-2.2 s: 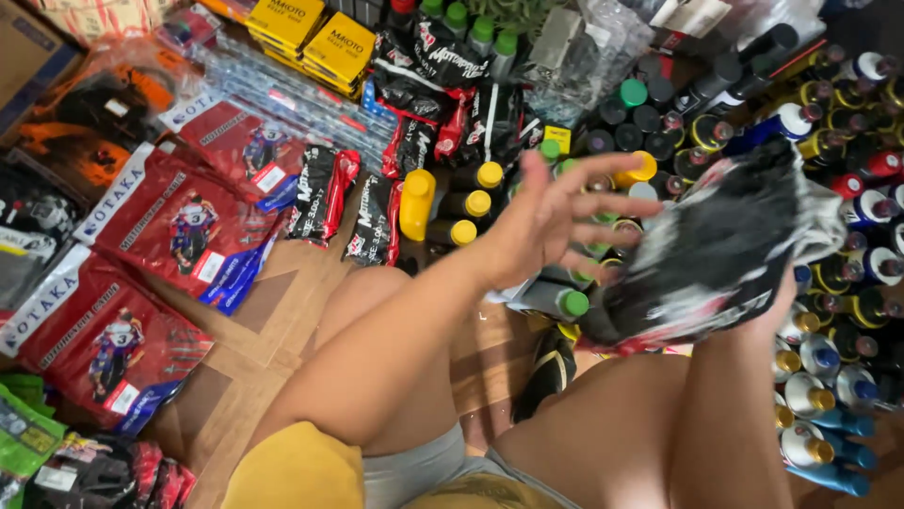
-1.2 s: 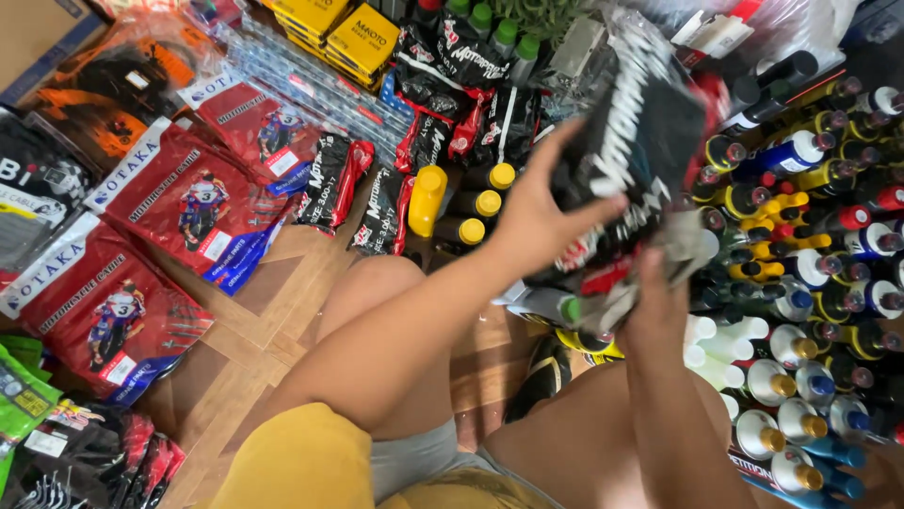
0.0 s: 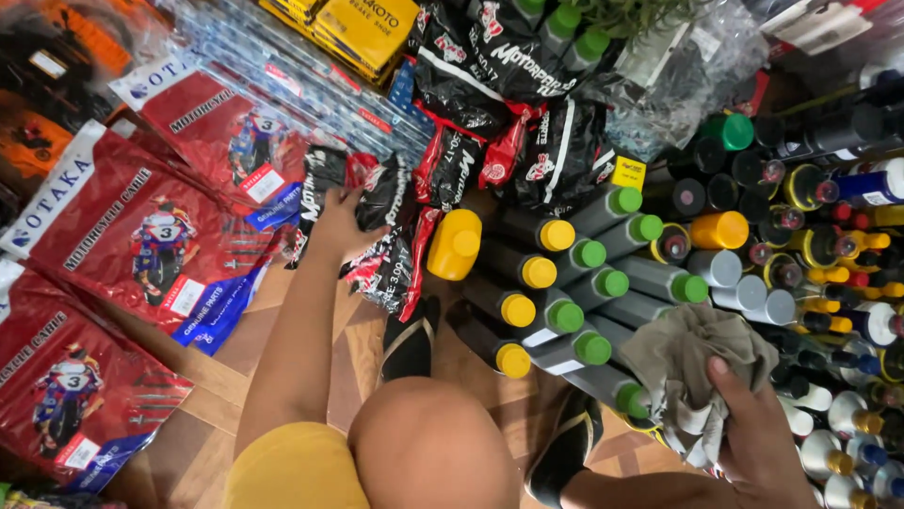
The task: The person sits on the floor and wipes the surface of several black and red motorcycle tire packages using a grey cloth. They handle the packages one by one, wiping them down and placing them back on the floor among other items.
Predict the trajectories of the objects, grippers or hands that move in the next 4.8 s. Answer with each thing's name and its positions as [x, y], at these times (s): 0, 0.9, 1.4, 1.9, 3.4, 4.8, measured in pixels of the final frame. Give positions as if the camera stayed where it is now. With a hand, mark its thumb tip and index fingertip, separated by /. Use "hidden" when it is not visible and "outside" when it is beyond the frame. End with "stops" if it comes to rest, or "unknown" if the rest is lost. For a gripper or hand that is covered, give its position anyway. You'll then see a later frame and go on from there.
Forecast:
grey cloth: [692, 370] [686, 371] [685, 369] [690, 372] [716, 372] outside
black and red tire tube package, size 2.50-17: [360, 198] [375, 203] [362, 207] [382, 207] hidden [487, 382]
black and red tire tube package, size 2.50-17: [449, 167] [449, 167] [449, 167] [449, 167] [464, 152] outside
left hand: [388, 233]/[360, 188] [393, 229]/[374, 196] [351, 215]/[336, 188] [376, 212]/[346, 179] [465, 132]/[422, 115] [820, 483]/[805, 411]
right hand: [717, 362]/[708, 333] [701, 369]/[694, 342] [701, 362]/[693, 333] [701, 370]/[693, 340] [720, 386]/[734, 334] [893, 471]/outside

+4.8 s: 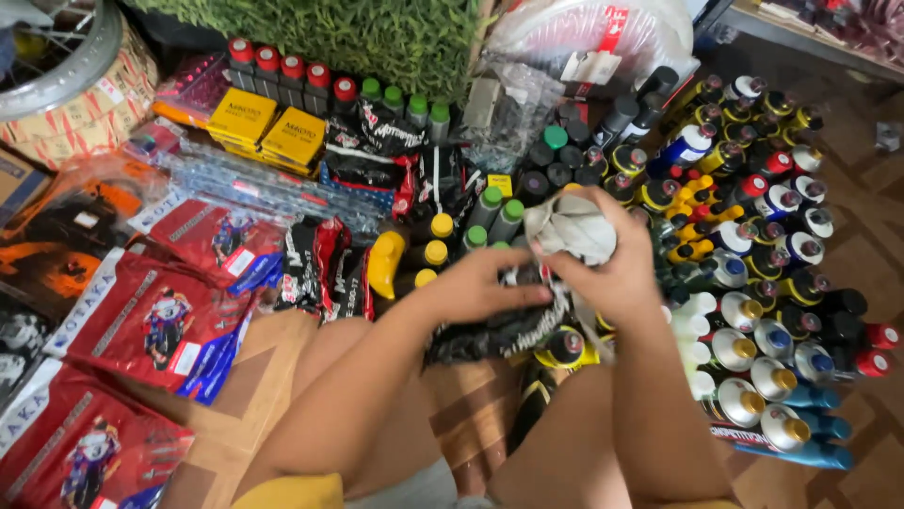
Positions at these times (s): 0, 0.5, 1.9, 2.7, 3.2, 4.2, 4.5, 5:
grey cloth: [572, 233] [668, 205] [565, 222] [503, 261] [577, 246] [533, 269] [498, 293] [527, 264]
black and red tire tube package, size 2.50-17: [501, 314] [522, 289] [442, 182] [499, 199] [516, 274] [416, 185] [431, 191] [409, 193]
left hand: [541, 289]/[549, 266] [543, 266]/[543, 233] [383, 173]/[444, 158] [466, 209]/[475, 190] [502, 246]/[515, 222] [355, 178]/[391, 155] [380, 183]/[422, 163] [340, 192]/[379, 162]
right hand: [541, 251]/[560, 204] [692, 184]/[696, 173] [549, 263]/[579, 211] [490, 294]/[505, 253] [555, 251]/[571, 219] [516, 282]/[524, 244] [487, 283]/[511, 234] [489, 286]/[550, 246]

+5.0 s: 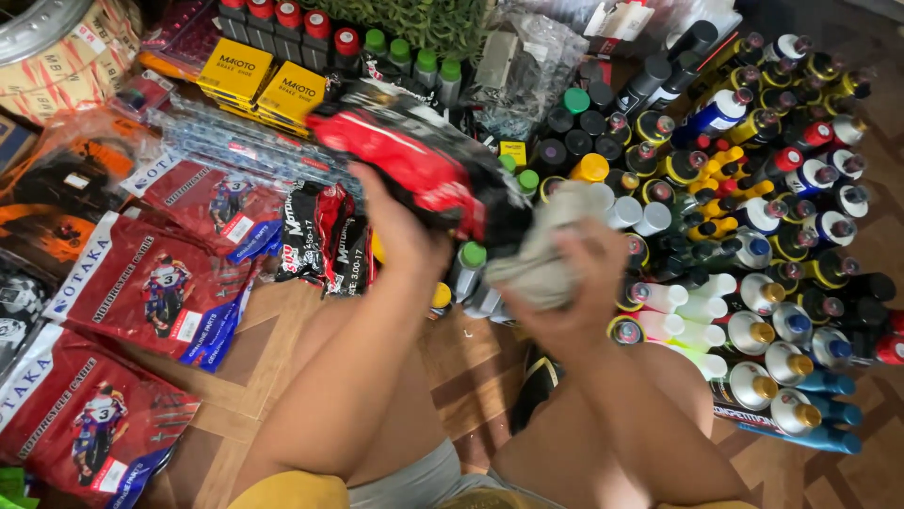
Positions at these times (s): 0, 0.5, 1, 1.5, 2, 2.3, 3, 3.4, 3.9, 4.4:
grey cloth: [554, 247] [506, 273] [587, 283] [512, 310] [592, 248] [621, 256] [698, 227] [660, 229] [707, 225] [673, 240]
black and red tire tube package, size 2.50-17: [424, 167] [442, 168] [421, 159] [447, 196] [498, 319] [512, 327] [540, 305] [542, 288] [570, 280] [553, 256]
left hand: [350, 166]/[392, 133] [382, 169]/[423, 152] [350, 148]/[402, 133] [390, 161]/[445, 147] [530, 265]/[535, 252] [545, 276]/[562, 272] [534, 260]/[553, 267] [506, 218]/[578, 259] [555, 285]/[538, 225] [528, 269]/[514, 206]
right hand: [510, 270]/[582, 228] [472, 311]/[481, 287] [530, 302]/[586, 291] [478, 351]/[485, 326] [568, 266]/[622, 195] [584, 248]/[619, 218] [723, 193]/[724, 183] [621, 226]/[652, 194] [672, 211]/[709, 196] [697, 214]/[715, 191]

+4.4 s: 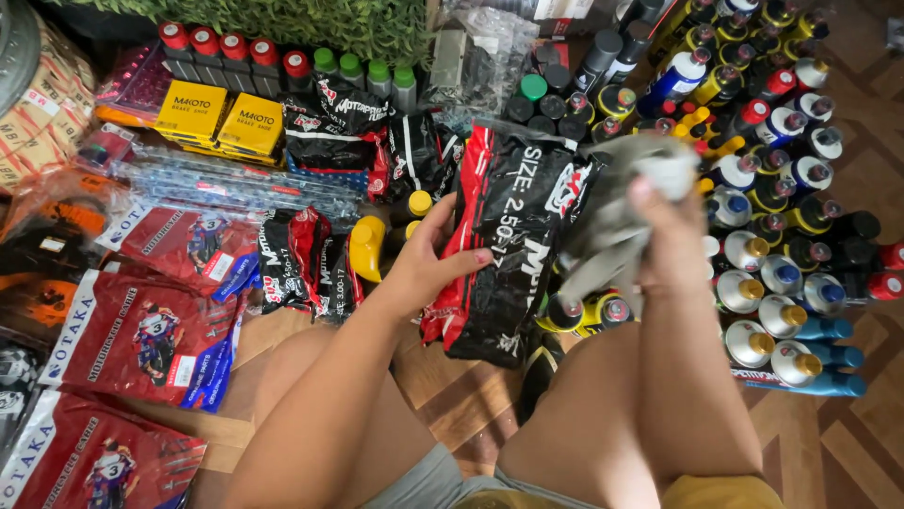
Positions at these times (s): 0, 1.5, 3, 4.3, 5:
grey cloth: [629, 205] [642, 215] [598, 220] [646, 189] [622, 218]
black and red tire tube package, size 2.50-17: [511, 240] [507, 264] [491, 245] [368, 133] [282, 262]
left hand: [486, 258]/[467, 195] [489, 300]/[486, 217] [469, 289]/[457, 207] [389, 183]/[316, 108] [290, 272]/[246, 254]
right hand: [646, 175]/[662, 148] [621, 223]/[641, 179] [599, 220]/[603, 180] [718, 153]/[684, 134] [656, 180]/[646, 167]

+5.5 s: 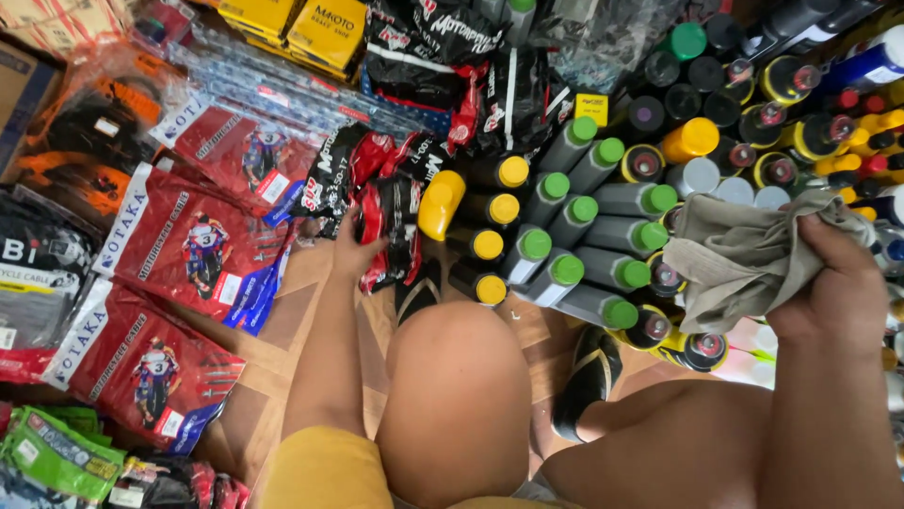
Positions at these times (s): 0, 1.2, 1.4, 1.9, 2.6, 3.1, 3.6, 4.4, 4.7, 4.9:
grey cloth: [756, 257] [736, 252] [740, 250] [794, 262] [607, 260] [734, 150] [855, 211] [626, 251] [632, 265] [719, 235]
black and red tire tube package, size 2.50-17: [388, 230] [390, 208] stops
black and red tire tube package, size 3.00-17: [418, 153] [442, 113] [417, 87] [450, 73] [590, 166] [664, 195] [612, 218] [576, 157] [587, 127] [564, 330]
left hand: [388, 243]/[365, 206] [439, 154]/[420, 103] [426, 128]/[386, 79] [330, 39]/outside [529, 118]/[539, 70] [605, 176]/[605, 124] [551, 144]/[607, 149] [540, 121]/[548, 106] [536, 146]/[556, 142] [628, 272]/[627, 196]
right hand: [816, 218]/[803, 205] [783, 225]/[786, 207] [792, 212]/[797, 187] outside [576, 275]/[643, 188] [700, 172]/[685, 144] [863, 192]/outside [638, 258]/[679, 193] [585, 317]/[593, 268] [682, 259]/[725, 208]

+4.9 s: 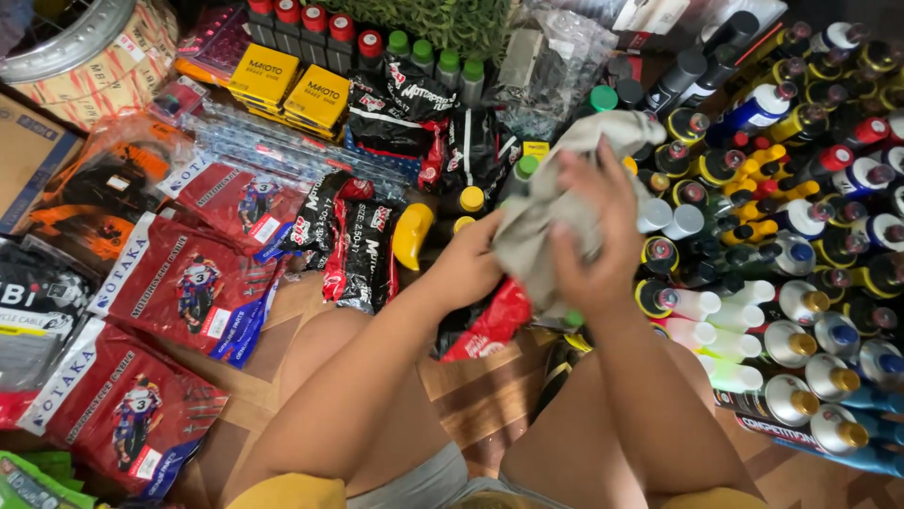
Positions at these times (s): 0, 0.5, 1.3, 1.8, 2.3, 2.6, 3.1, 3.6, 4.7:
grey cloth: [565, 205] [610, 199] [650, 202] [700, 203] [615, 211] [644, 205] [646, 198] [654, 204] [685, 214]
black and red tire tube package, size 3.00-17: [487, 311] [526, 275] [523, 303] [522, 337] [508, 303] [510, 284] [511, 277] [524, 273] [497, 226]
left hand: [534, 262]/[527, 206] [523, 229]/[546, 218] [529, 263]/[545, 257] [538, 315]/[555, 311] [522, 272]/[541, 263] [506, 252]/[528, 252] [496, 242]/[519, 247] [494, 236]/[521, 248] [436, 195]/[478, 202]
right hand: [549, 228]/[561, 184] [592, 225]/[594, 165] [665, 194]/[658, 185] [732, 181]/[768, 153] [604, 234]/[629, 192] [632, 205]/[657, 159] [622, 196]/[654, 165] [622, 211]/[658, 176] [741, 178]/[721, 165]

